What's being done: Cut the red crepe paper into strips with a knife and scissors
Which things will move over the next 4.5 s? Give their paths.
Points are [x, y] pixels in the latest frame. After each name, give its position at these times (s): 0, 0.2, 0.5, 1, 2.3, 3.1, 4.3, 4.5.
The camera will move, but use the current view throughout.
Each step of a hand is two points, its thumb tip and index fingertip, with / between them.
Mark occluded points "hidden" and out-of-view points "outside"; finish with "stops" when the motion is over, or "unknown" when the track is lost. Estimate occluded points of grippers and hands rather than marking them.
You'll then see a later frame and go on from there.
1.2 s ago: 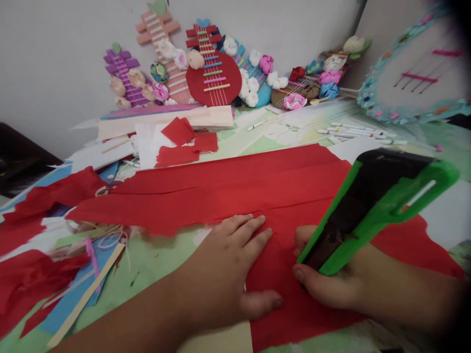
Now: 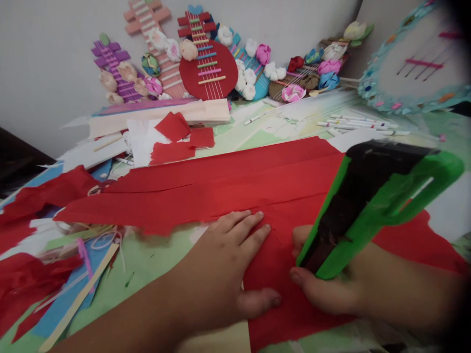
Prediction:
green and black utility knife: [368, 204] [368, 206] [378, 217] [354, 194] [363, 194] [367, 200] stops
right hand: [291, 276]/[310, 285] [292, 278]/[310, 287] [292, 283]/[313, 295] [288, 264]/[312, 273] [289, 278]/[320, 285] [291, 284]/[313, 289] [295, 280]/[308, 281] [291, 283]/[317, 285]

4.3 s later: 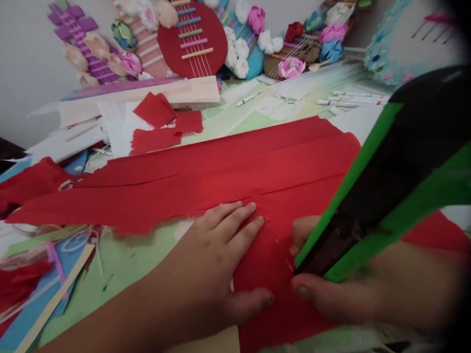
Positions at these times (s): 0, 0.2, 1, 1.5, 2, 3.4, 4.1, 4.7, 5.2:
green and black utility knife: [386, 181] [384, 185] [383, 191] [385, 172] [383, 186] [369, 188] [372, 203] [374, 193] [376, 186]
right hand: [290, 284]/[306, 285] [286, 285]/[316, 288] [287, 290]/[310, 302] [285, 271]/[311, 274] [285, 271]/[324, 281] [286, 278]/[313, 284] [285, 287]/[306, 291] [286, 282]/[307, 288] [289, 278]/[325, 276]

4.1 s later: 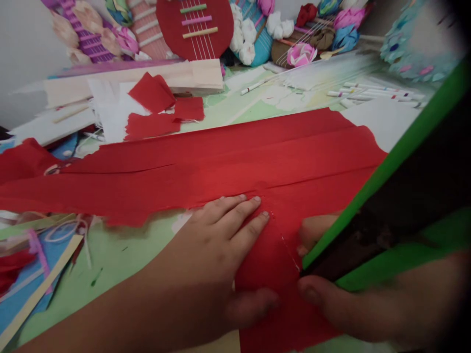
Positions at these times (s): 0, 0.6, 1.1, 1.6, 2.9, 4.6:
green and black utility knife: [405, 201] [404, 190] [410, 181] [389, 200] [424, 200] [411, 202]
left hand: [269, 287]/[264, 220] [273, 289]/[266, 218] [274, 297]/[265, 216] stops
right hand: [294, 291]/[319, 296] [295, 285]/[318, 292] [301, 281]/[341, 280] [297, 291]/[330, 297] [302, 292]/[351, 302] [298, 305]/[306, 300]

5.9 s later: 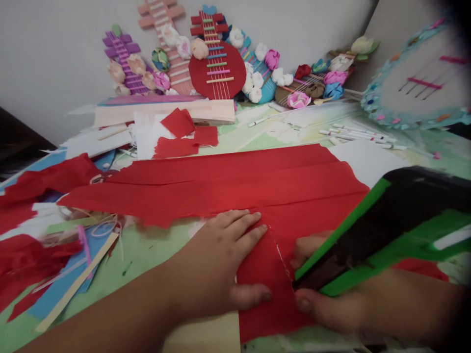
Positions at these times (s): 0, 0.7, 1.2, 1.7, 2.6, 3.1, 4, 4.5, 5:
green and black utility knife: [383, 230] [370, 221] [370, 226] [369, 222] outside [319, 334] [328, 207] [363, 188] [417, 157]
pale yellow card: [215, 330] [215, 330] [215, 330] [215, 330] [204, 296] [132, 254] [122, 283] stops
left hand: [267, 297]/[265, 228] [265, 299]/[266, 229] [265, 295]/[266, 229] [267, 297]/[266, 228] [236, 325]/[254, 308] [152, 290]/[169, 251] [265, 308]/[261, 321] [251, 315]/[242, 321] [240, 312]/[242, 311]
right hand: [291, 295]/[322, 300] [288, 304]/[309, 301] [290, 306]/[317, 309] [295, 311]/[324, 309] [336, 253]/[319, 211] [289, 314]/[268, 293] [360, 179]/[342, 162] unknown

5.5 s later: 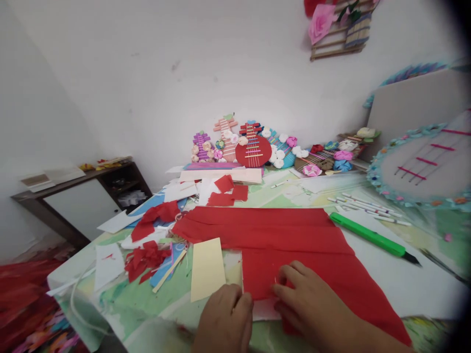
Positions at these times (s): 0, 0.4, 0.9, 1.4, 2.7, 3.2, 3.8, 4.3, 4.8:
large red crepe paper sheet: [272, 247] [271, 243] [261, 239] [259, 237] [274, 251] [280, 243] [278, 243] stops
left hand: [242, 303]/[249, 312] [254, 292]/[254, 300] [301, 331]/[291, 305] [301, 332]/[292, 303] [252, 234]/[245, 220] [249, 218]/[250, 220] stops
right hand: [279, 301]/[275, 299] [271, 258]/[272, 266] [266, 249]/[273, 258] [262, 237]/[262, 242] [264, 234]/[261, 236] unknown

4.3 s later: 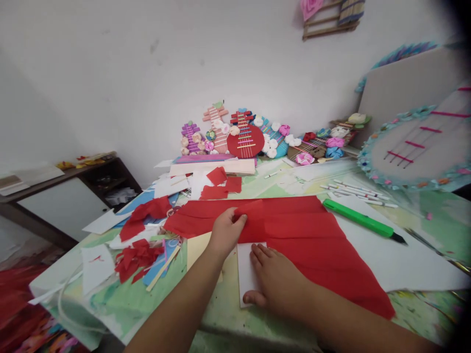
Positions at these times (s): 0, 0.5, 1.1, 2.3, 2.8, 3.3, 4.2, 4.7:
large red crepe paper sheet: [269, 233] [270, 232] [271, 232] hidden [270, 215] stops
left hand: [246, 211]/[244, 212] [245, 211]/[243, 214] [244, 212]/[243, 215] [271, 277]/[272, 259] stops
right hand: [240, 299]/[250, 252] [241, 297]/[249, 252] [247, 281]/[254, 260] unknown

